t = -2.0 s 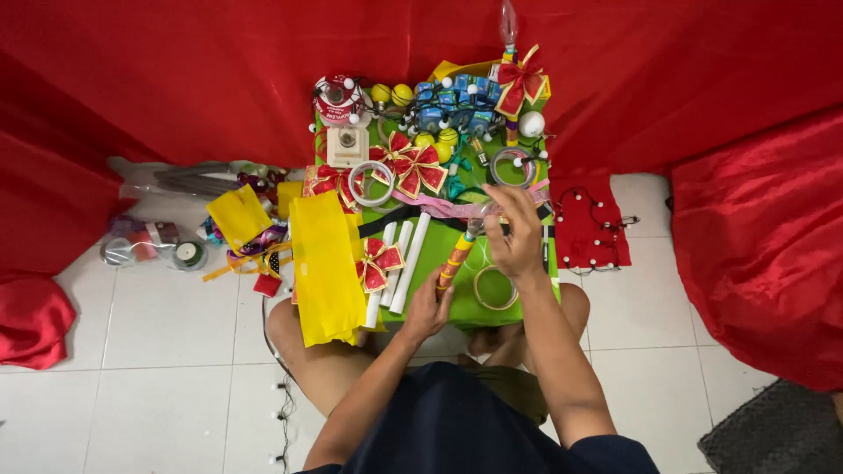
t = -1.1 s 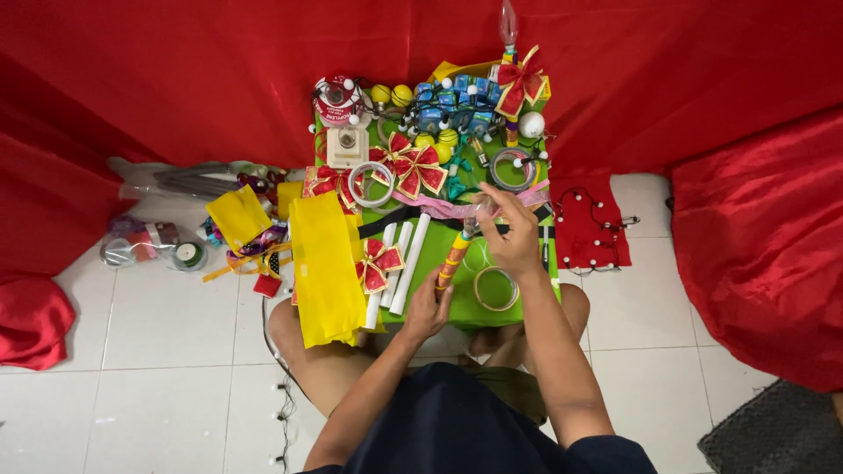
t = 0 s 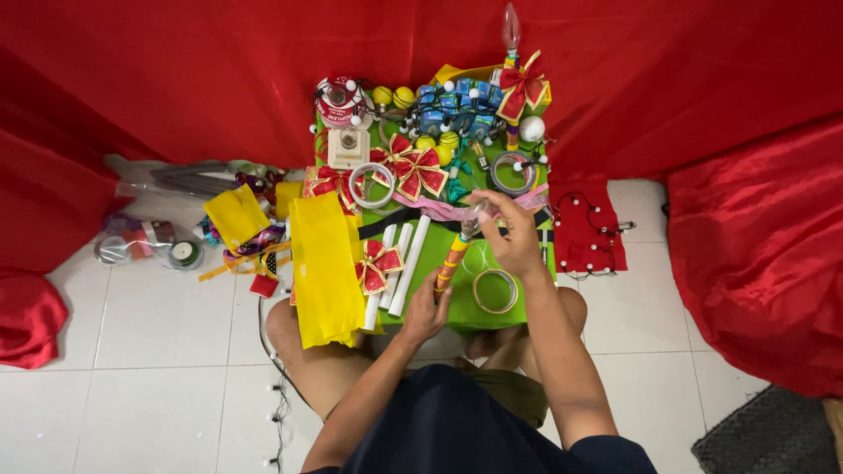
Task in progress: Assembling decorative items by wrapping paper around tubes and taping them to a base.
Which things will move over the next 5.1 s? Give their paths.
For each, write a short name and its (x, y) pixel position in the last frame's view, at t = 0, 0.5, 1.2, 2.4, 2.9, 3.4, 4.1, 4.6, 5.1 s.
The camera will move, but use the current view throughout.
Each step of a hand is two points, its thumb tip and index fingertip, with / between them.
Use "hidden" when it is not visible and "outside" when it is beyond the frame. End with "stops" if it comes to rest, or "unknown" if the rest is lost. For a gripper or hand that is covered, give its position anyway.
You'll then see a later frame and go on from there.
orange and yellow tube candle with clear bulb: (458, 250) (448, 259) (464, 308) (442, 328) (460, 337) (447, 326) (409, 303) (402, 293) (408, 293)
left hand: (450, 289)/(444, 267) (459, 306)/(454, 288) (452, 321)/(445, 304) (442, 332)/(443, 318) (461, 347)/(457, 334) (454, 333)/(451, 318) (381, 282)/(378, 265) (401, 293)/(397, 271) (406, 295)/(405, 273)
right hand: (481, 212)/(472, 193) (465, 263)/(466, 234) (458, 319)/(471, 290) (484, 340)/(482, 298) (480, 335)/(476, 310) (478, 332)/(475, 270) (444, 334)/(429, 324) (460, 323)/(432, 320) (452, 336)/(433, 329)

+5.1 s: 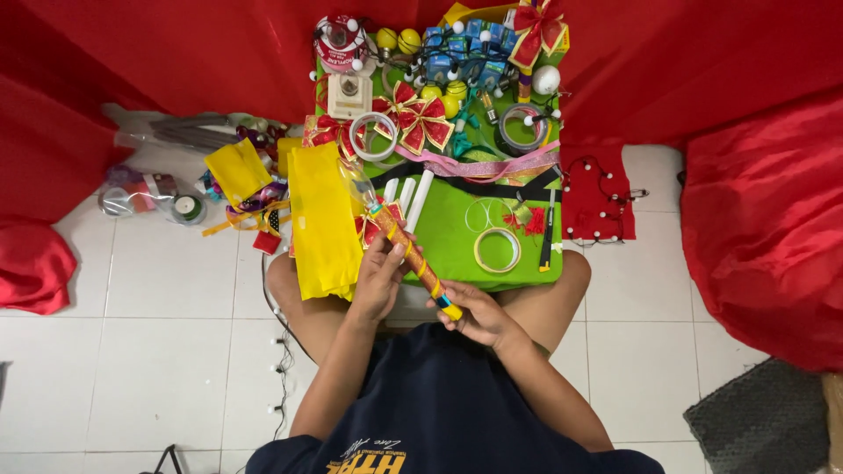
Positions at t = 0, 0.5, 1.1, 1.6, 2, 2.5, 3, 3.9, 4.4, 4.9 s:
orange and yellow tube candle with clear bulb: (404, 245) (404, 246) (429, 250) (326, 233) (301, 247) (357, 237) (394, 235) (422, 248) (426, 252) (431, 251)
red bow with gold trim: (379, 224) (379, 224) (379, 224) (379, 224) (369, 217) (431, 232) (447, 246) (455, 255) (459, 263) (466, 258)
left hand: (402, 246)/(402, 223) (406, 250)/(402, 226) (439, 271)/(438, 241) (345, 237)/(342, 228) (333, 254)/(328, 246) (396, 250)/(381, 256) (436, 256)/(412, 255) (441, 263)/(436, 250) (442, 268)/(435, 256) (453, 271)/(439, 256)
right hand: (448, 290)/(430, 283) (443, 297)/(424, 287) (436, 299)/(432, 278) (428, 263)/(425, 252) (390, 228)/(390, 213) (474, 248)/(461, 230) (497, 256)/(497, 247) (455, 268)/(454, 256) (456, 272)/(452, 268) (462, 270)/(458, 266)

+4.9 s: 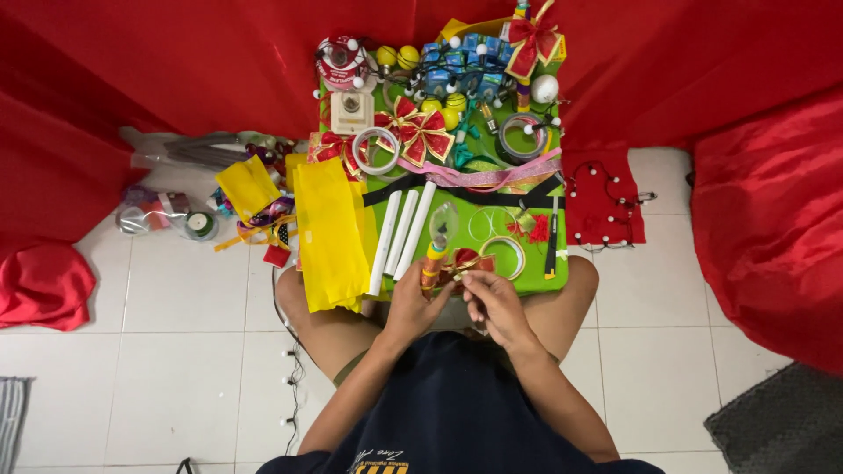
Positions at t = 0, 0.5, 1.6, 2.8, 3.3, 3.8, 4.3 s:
orange and yellow tube candle with clear bulb: (433, 261) (418, 261) (443, 261) (441, 259) (447, 258) (427, 247) (415, 247)
red bow with gold trim: (468, 267) (472, 244) (468, 258) (465, 262) (467, 262) (446, 246) (430, 270)
left hand: (456, 281)/(442, 266) (434, 279)/(441, 274) (460, 288)/(448, 276) (461, 290)/(453, 278) (456, 287)/(447, 274) (446, 275)/(443, 260) (421, 290)/(437, 271)
right hand: (465, 279)/(462, 275) (483, 254)/(479, 251) (461, 275)/(459, 261) (440, 297)/(452, 261) (428, 303)/(453, 260) (421, 333)/(444, 277) (444, 321)/(450, 292)

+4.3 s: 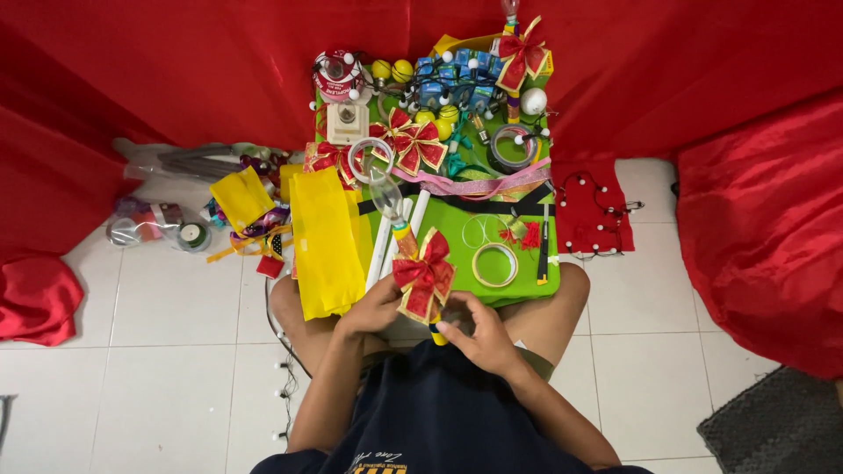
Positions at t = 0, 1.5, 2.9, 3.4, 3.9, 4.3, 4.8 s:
orange and yellow tube candle with clear bulb: (410, 253) (490, 180) (471, 83) (460, 83) stops
red bow with gold trim: (424, 275) (494, 197) (471, 92) (460, 90) stops
left hand: (415, 296)/(431, 277) (402, 261)/(426, 260) (454, 305)/(456, 292) (450, 312)/(454, 295) (361, 280)/(359, 269) (342, 295)/(340, 287) (339, 296)/(335, 286)
right hand: (438, 326)/(444, 298) (472, 250)/(480, 231) (464, 132)/(469, 130) (462, 143)/(477, 128) (430, 276)/(425, 270) (427, 278)/(426, 271) (433, 274)/(430, 267)

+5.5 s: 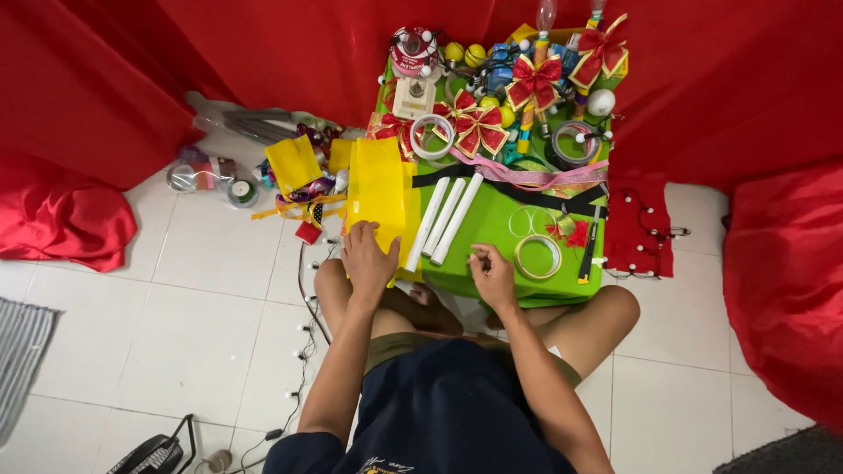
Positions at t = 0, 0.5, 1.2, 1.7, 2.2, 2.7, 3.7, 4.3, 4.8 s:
yellow paper strip: (375, 207) (376, 208) (388, 199) (451, 235) (491, 278) (487, 280) (485, 312) (445, 275) (437, 221)
left hand: (397, 239)/(377, 228) (394, 241)/(372, 218) (377, 223)/(363, 200) (435, 256)/(425, 230) (453, 289)/(454, 260) (436, 275)/(466, 271) (469, 313)/(471, 280) (435, 268)/(442, 235) (419, 231)/(411, 194)
right hand: (474, 255)/(473, 248) (476, 257)/(473, 251) (472, 261)/(471, 252) (491, 254)/(491, 243) (512, 258)/(511, 248) (496, 340)/(480, 303) (497, 283)/(498, 274) (508, 275)/(489, 269) (510, 288)/(499, 284)

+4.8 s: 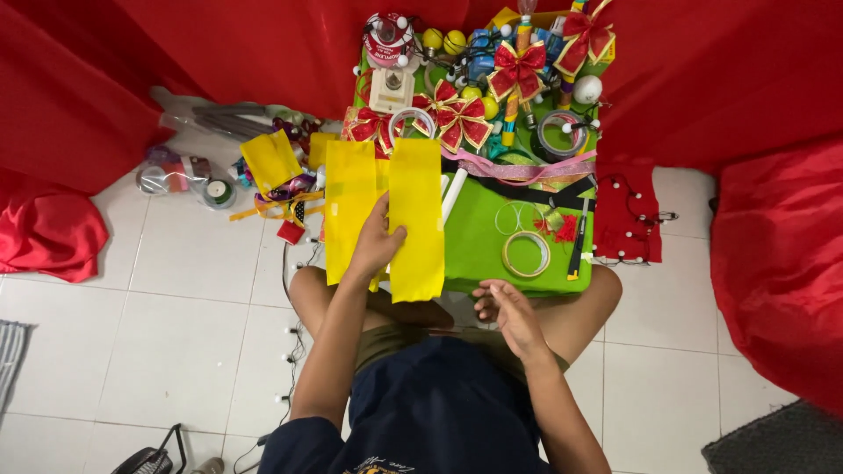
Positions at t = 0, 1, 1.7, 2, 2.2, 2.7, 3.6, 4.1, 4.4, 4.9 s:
yellow paper strip: (416, 220) (462, 244) (470, 260) (440, 283) (428, 286) (425, 280) (426, 275) (438, 314) (448, 297) (468, 243)
left hand: (397, 233)/(387, 194) (417, 248)/(410, 222) (429, 282)/(429, 272) (415, 271)/(442, 266) (411, 256)/(444, 252) (405, 246)/(425, 244) (424, 295)/(425, 274) (408, 308)/(404, 305) (401, 272)/(410, 265) (433, 270)/(436, 258)
right hand: (495, 287)/(483, 284) (476, 282)/(476, 277) (482, 298)/(481, 290) (465, 315)/(462, 308) (459, 321)/(456, 313) (452, 320)/(449, 311) (479, 306)/(472, 304) (483, 316)/(475, 311) (481, 297)/(476, 294) (486, 276)/(489, 266)

